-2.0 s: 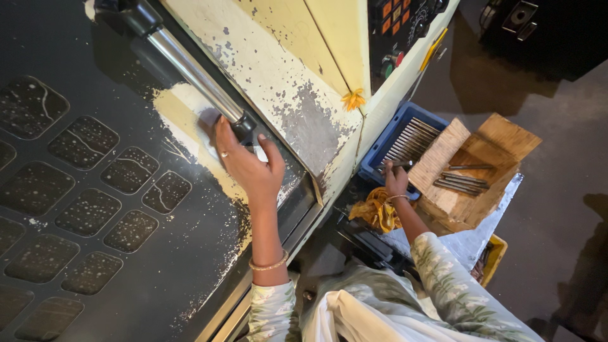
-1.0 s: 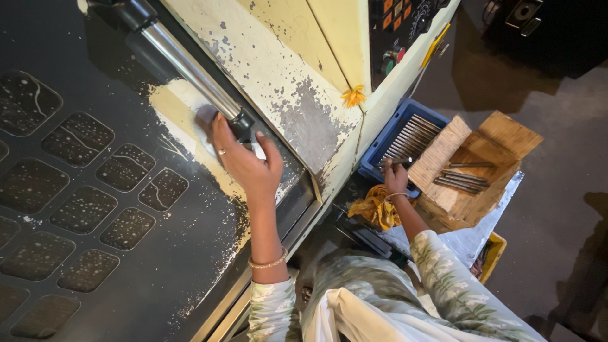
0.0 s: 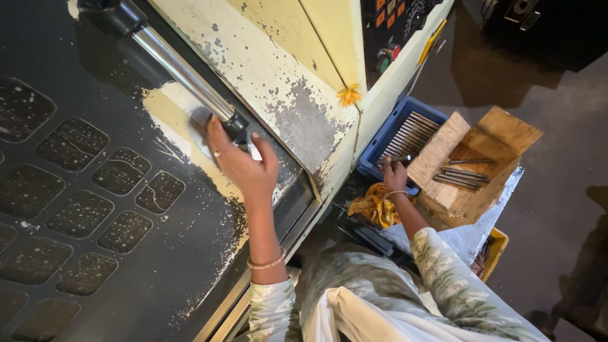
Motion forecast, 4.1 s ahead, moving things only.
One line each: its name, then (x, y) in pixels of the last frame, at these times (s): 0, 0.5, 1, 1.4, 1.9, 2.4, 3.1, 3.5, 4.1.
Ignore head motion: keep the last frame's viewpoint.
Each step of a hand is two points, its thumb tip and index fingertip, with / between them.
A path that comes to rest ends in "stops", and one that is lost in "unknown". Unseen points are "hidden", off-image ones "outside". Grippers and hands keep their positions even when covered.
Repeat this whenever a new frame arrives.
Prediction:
left hand: (252, 134)/(213, 117) (250, 133)/(213, 117) (250, 134)/(213, 117) (250, 133)/(213, 118) (250, 132)/(212, 117) (250, 132)/(212, 117) (251, 135)/(212, 119) (240, 128)/(192, 86) (159, 53)/(175, 56)

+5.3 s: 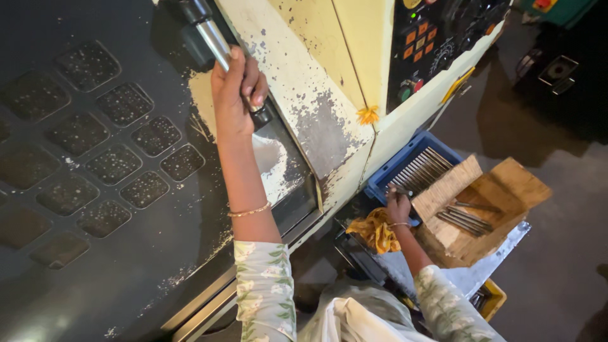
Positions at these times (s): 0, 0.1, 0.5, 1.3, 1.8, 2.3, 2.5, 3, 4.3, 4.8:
dark steel rod: (400, 192) (401, 205) (380, 235) (372, 275) (420, 262) (392, 194) (384, 189) stops
left hand: (236, 52)/(242, 65) (237, 55)/(243, 66) (241, 62)/(246, 73) (253, 80)/(251, 90) (250, 76)/(255, 82) (244, 75)/(251, 82) (240, 74)/(248, 73) stops
right hand: (393, 184)/(389, 182) (392, 196)/(388, 193) (384, 233)/(369, 231) (388, 268)/(372, 278) (423, 266)/(408, 250) (388, 190)/(390, 181) (380, 187)/(380, 177) stops

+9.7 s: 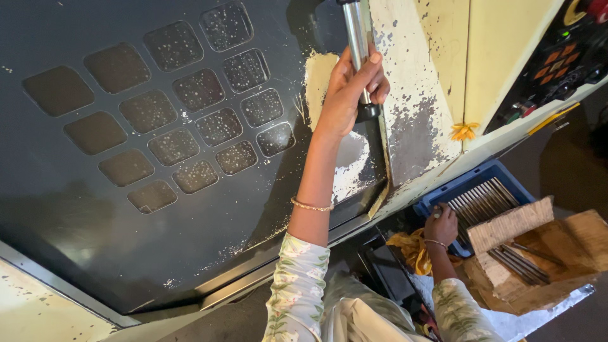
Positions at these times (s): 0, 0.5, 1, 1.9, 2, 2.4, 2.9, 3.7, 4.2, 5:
dark sliding machine door with windows and steel handle: (262, 108) (262, 108) (262, 108) (262, 108) (262, 108) (262, 108) (262, 108) (262, 108) (267, 112) (222, 139)
dark steel rod: (437, 212) (437, 212) (437, 212) (437, 212) (437, 212) (438, 212) (438, 212) (440, 211) (459, 229) (364, 266)
left hand: (378, 58)/(377, 57) (378, 57)/(377, 58) (378, 57)/(378, 57) (378, 57)/(378, 57) (378, 56)/(378, 57) (379, 57)/(379, 57) (379, 56)/(378, 58) (380, 58)/(381, 56) (389, 62)/(385, 61) (342, 91)/(337, 95)
right hand: (437, 204)/(440, 201) (436, 204)/(440, 201) (437, 203)/(441, 201) (437, 204)/(440, 201) (437, 204)/(440, 201) (436, 204)/(441, 201) (437, 203)/(441, 201) (438, 203)/(442, 200) (464, 212)/(461, 209) (362, 266)/(356, 261)

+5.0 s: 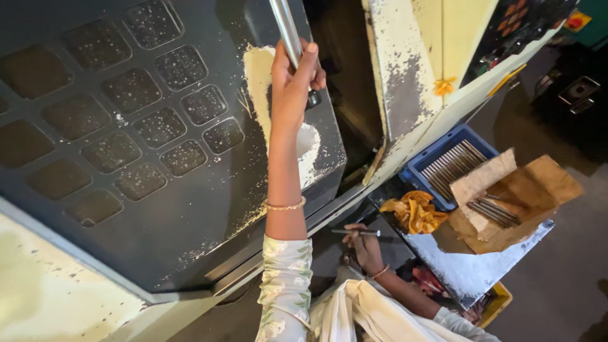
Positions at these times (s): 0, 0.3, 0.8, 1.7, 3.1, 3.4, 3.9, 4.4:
dark sliding machine door with windows and steel handle: (203, 105) (149, 132) (59, 145) (152, 109) stops
dark steel rod: (355, 232) (342, 243) (310, 256) (277, 157) (193, 75) (184, 80) (177, 71) (169, 61)
shiny machined steel rod: hidden hidden hidden (217, 36) (183, 48) (189, 47) (212, 41) (199, 45)
left hand: (311, 46)/(307, 53) (260, 73)/(258, 77) (146, 113)/(149, 115) (165, 114)/(139, 105) (157, 115)/(151, 117) (156, 114)/(148, 118) (152, 118)/(144, 121) (146, 123)/(139, 127)
right hand: (354, 232)/(347, 229) (340, 245)/(333, 243) (310, 261)/(306, 258) (276, 160)/(278, 127) (197, 46)/(194, 47) (182, 49)/(180, 52) (201, 47)/(191, 49) (196, 44)/(191, 39)

